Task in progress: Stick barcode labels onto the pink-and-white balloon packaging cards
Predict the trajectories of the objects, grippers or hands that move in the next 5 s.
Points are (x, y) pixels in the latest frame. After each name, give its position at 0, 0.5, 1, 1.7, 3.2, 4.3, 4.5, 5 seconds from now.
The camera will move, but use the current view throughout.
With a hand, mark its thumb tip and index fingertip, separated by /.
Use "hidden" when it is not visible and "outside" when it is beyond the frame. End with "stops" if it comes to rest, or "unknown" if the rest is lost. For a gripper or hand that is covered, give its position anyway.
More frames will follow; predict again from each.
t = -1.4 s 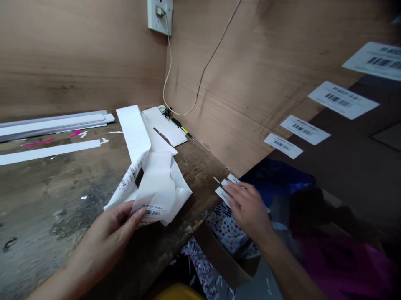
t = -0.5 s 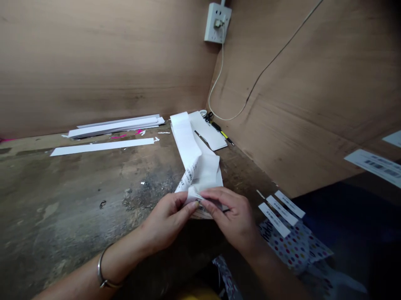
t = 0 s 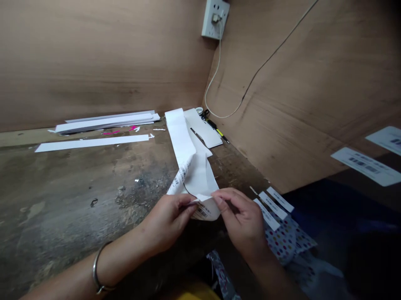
white barcode label strip: (181, 177) (181, 180) (173, 176) (175, 176) (189, 171) (188, 172) (190, 172) (195, 171)
blank white backing paper: (200, 173) (206, 178) (200, 172) (201, 172) (208, 168) (208, 172) (208, 172) (216, 163)
white barcode label: (204, 199) (252, 180) (254, 213) (256, 217) (261, 230) stops
white barcode label: (204, 212) (196, 211) (190, 203) (191, 208) (197, 200) (242, 216) (241, 219) (249, 233)
left hand: (199, 206)/(203, 215) (192, 208)/(198, 207) (190, 206)/(191, 199) (190, 212)/(191, 205) unknown
right hand: (215, 199)/(210, 199) (261, 181)/(257, 182) (258, 224)/(250, 218) (262, 226)/(251, 217) (198, 203)/(193, 197) (248, 227)/(239, 223) (243, 231)/(235, 225) (204, 203)/(197, 192)

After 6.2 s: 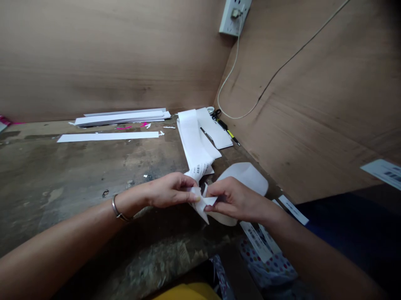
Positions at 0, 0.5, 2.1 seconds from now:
white barcode label strip: (199, 170) (202, 171) (210, 130)
blank white backing paper: (246, 179) (259, 193) hidden
left hand: (202, 200)/(196, 203) (203, 204)/(198, 203) (234, 158)/(231, 137)
right hand: (205, 209)/(211, 209) (209, 201)/(210, 206) unknown

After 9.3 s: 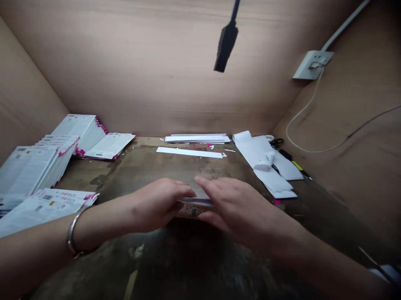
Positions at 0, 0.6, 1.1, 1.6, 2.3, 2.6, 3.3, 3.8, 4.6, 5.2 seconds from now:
stack of pink-and-white balloon cards: (193, 205) (190, 223) (198, 219) (192, 231) (184, 206) (179, 209) (180, 215) (178, 214) (178, 218) (184, 219)
long white paper band: (190, 152) (190, 152) (190, 152) (190, 152) (185, 150) (189, 154) (195, 203) (197, 206) (205, 204) (204, 200)
left hand: (183, 208)/(193, 211) (176, 228)/(179, 207) (185, 230)/(191, 214) (185, 215)/(186, 207) (172, 204)/(180, 200) (170, 200)/(174, 199) (147, 192)/(173, 196) (167, 201)/(173, 197) (174, 206)/(171, 199) (176, 210)/(171, 202)
right hand: (203, 213)/(198, 193) (204, 231)/(193, 224) (205, 223)/(200, 214) (202, 208)/(196, 208) (183, 150)/(185, 149) (183, 153)/(186, 155) (207, 201)/(222, 202) (208, 201)/(222, 205) (200, 230)/(199, 207) (214, 200)/(220, 208)

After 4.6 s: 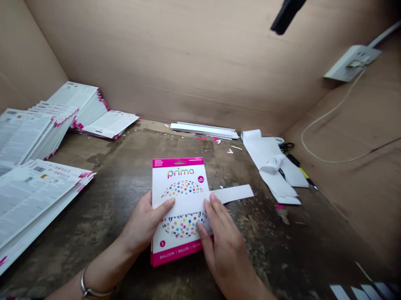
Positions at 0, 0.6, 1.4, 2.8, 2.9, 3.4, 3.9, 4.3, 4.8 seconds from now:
stack of pink-and-white balloon cards: (180, 211) (186, 212) (179, 212) (195, 220) (195, 221) (195, 223) (194, 215) stops
long white paper band: (210, 200) (213, 196) (201, 197) (190, 212) (191, 213) (195, 216) (192, 214) (183, 213) (185, 210)
left hand: (177, 198)/(174, 190) (179, 202)/(173, 192) (179, 203)/(172, 191) (168, 208)/(170, 209) (169, 208)/(172, 211) (173, 215)/(177, 218) (176, 211)/(180, 210) (170, 204)/(169, 207) (173, 205)/(172, 211)
right hand: (203, 226)/(204, 202) (222, 197)/(225, 206) (192, 218)/(197, 194) (206, 213)/(203, 204) (205, 213)/(202, 205) (211, 222)/(207, 214) (173, 245)/(178, 211) (171, 245)/(178, 211) (165, 242)/(176, 208)

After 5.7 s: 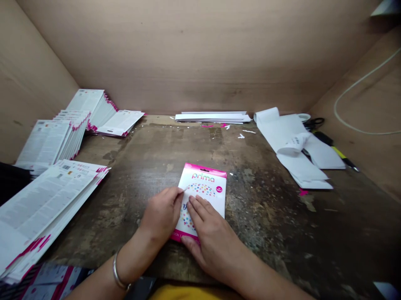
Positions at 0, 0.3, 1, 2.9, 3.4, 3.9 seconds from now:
white barcode label: (388, 291) hidden hidden outside (204, 192) (197, 199)
left hand: (180, 193)/(182, 195) (182, 194)/(184, 196) (179, 193)/(181, 194) (187, 217)/(194, 202) (182, 217)/(191, 205) (182, 216)/(190, 204)
right hand: (185, 239)/(187, 204) (184, 239)/(186, 204) (183, 238)/(186, 204) outside (203, 190)/(205, 195) (199, 195)/(202, 201)

